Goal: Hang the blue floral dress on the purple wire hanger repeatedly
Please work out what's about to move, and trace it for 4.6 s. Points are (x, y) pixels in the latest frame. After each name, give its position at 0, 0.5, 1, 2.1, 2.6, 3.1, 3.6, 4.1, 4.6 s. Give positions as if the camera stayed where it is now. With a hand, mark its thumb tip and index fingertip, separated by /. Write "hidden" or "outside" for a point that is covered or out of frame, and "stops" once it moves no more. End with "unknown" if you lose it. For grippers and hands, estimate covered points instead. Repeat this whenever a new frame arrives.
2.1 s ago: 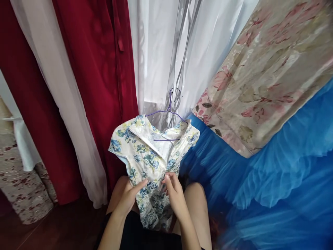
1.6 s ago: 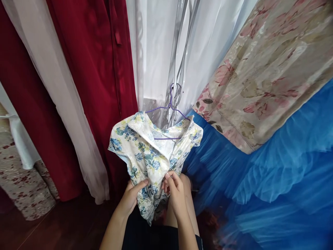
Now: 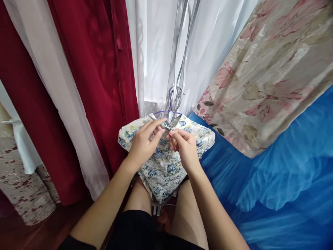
blue floral dress: (164, 161) (162, 161) (160, 149) (195, 215) (178, 164) (166, 158) (164, 158) (171, 155) (173, 160)
purple wire hanger: (170, 113) (170, 113) (170, 113) (170, 113) (170, 113) (170, 113) (170, 113) (167, 111) (153, 103)
left hand: (162, 133)/(165, 126) (168, 129)/(170, 129) (114, 120)/(115, 122) (175, 240)/(174, 227) (157, 156)/(154, 165) (124, 136)/(132, 136) (145, 115)/(141, 113) (153, 118)/(149, 120) (146, 108)/(139, 116)
right hand: (171, 131)/(166, 139) (170, 132)/(167, 139) (161, 149)/(160, 157) (201, 201)/(195, 193) (193, 121)/(192, 122) (191, 124)/(190, 125) (193, 127)/(190, 125) (213, 120)/(220, 128) (204, 112)/(196, 118)

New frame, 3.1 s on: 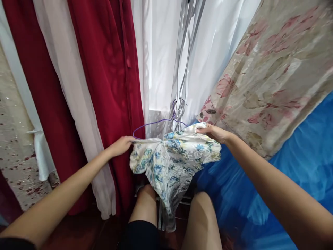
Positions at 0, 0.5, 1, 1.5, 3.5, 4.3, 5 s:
blue floral dress: (172, 165) (170, 165) (177, 163) (179, 167) (171, 167) (175, 159) (177, 159)
purple wire hanger: (169, 125) (169, 125) (173, 120) (160, 114) (186, 129) stops
left hand: (131, 143)/(138, 144) (151, 124)/(147, 122) (159, 127)/(155, 128) (153, 117)/(146, 125) unknown
right hand: (195, 132)/(194, 133) (197, 135)/(194, 133) (216, 129)/(223, 136) (206, 122)/(200, 127) (183, 193)/(191, 206) (184, 198)/(186, 212) (185, 199)/(187, 212)

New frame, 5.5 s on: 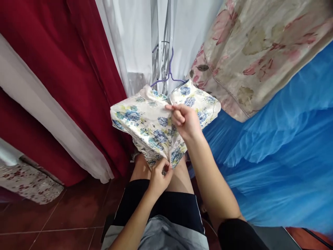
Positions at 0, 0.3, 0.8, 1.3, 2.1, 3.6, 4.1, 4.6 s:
blue floral dress: (159, 128) (161, 128) (162, 131) (173, 124) (184, 154) (163, 134) (174, 137) (164, 135)
left hand: (170, 166)/(169, 171) (167, 156)/(168, 158) (166, 85)/(165, 91) unknown
right hand: (174, 105)/(173, 111) (178, 96)/(175, 106) (171, 108)/(169, 117) (173, 129)/(170, 135) (188, 149)/(178, 151) (205, 107)/(211, 90) unknown

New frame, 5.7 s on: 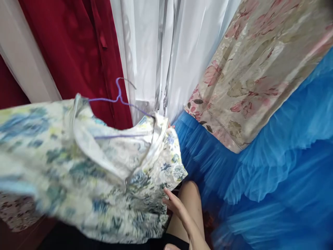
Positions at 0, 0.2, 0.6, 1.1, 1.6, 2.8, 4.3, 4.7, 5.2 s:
blue floral dress: (136, 158) (132, 157) (138, 157) (143, 158) (142, 157) (150, 154) (155, 147) (160, 175) (151, 192)
right hand: outside/(168, 194) outside/(161, 209) unknown

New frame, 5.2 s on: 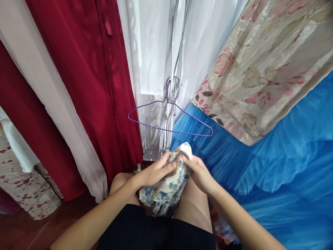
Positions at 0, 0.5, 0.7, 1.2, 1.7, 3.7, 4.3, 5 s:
blue floral dress: (168, 184) (181, 156) (167, 154) (163, 145) (162, 150) (171, 156) (166, 151) (175, 148)
purple wire hanger: (170, 116) (170, 116) (170, 116) (170, 116) (170, 116) (174, 113) (181, 112) (181, 112)
left hand: (176, 165)/(178, 163) (164, 146)/(159, 154) (147, 141)/(145, 145) (123, 116)/(128, 112) (137, 107)/(133, 106) unknown
right hand: (181, 158)/(179, 164) (199, 117)/(200, 116) (188, 115)/(188, 114) (189, 118)/(185, 116) (200, 124)/(198, 126) (218, 125)/(213, 127) (168, 167)/(168, 178) (176, 173)/(173, 183)

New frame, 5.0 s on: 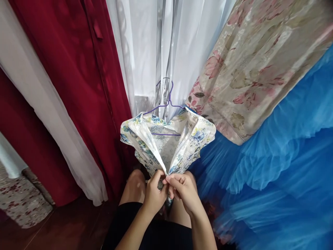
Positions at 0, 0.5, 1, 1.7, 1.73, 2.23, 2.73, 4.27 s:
blue floral dress: (166, 149) (157, 149) (162, 156) (170, 147) (170, 148) (186, 156) (188, 190) (166, 151)
left hand: (167, 180)/(165, 184) (157, 179)/(157, 183) (161, 129)/(164, 122) (128, 135)/(127, 135) (130, 138)/(129, 138) (157, 159)/(158, 158) (178, 171)/(182, 172) (147, 123)/(146, 125)
right hand: (166, 174)/(164, 185) (172, 117)/(170, 123) (171, 121)/(168, 128) (168, 148)/(166, 154) (172, 149)/(169, 154) (198, 175)/(198, 178) (172, 194)/(168, 194) (193, 120)/(201, 109)

